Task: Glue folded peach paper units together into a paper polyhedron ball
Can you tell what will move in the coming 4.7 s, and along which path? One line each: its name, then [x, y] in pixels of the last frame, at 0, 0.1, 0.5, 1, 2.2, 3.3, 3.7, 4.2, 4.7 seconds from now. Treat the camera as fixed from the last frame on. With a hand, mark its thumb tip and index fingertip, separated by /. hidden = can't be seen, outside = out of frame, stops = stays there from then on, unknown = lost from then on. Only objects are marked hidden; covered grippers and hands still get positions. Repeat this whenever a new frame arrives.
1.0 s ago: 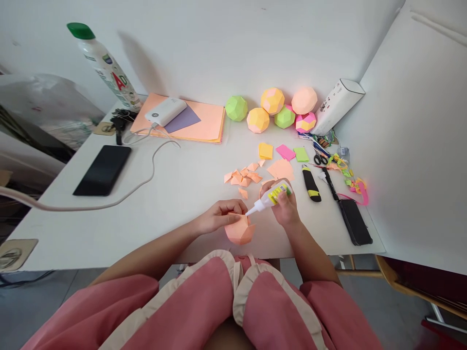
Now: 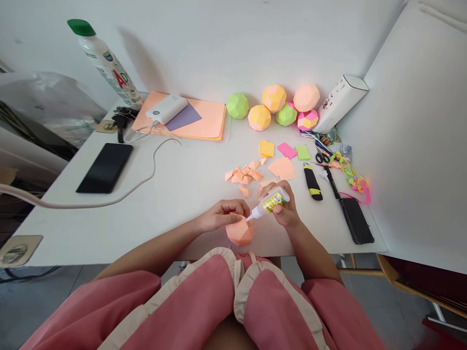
white glue bottle with yellow label: [271, 202] [271, 202] [271, 202] [270, 201] [277, 193] [268, 193] stops
right hand: [275, 209]/[274, 197] [276, 209]/[274, 196] [275, 209]/[273, 196] [276, 208]/[274, 196] [293, 184]/[277, 185] [274, 175]/[261, 192] stops

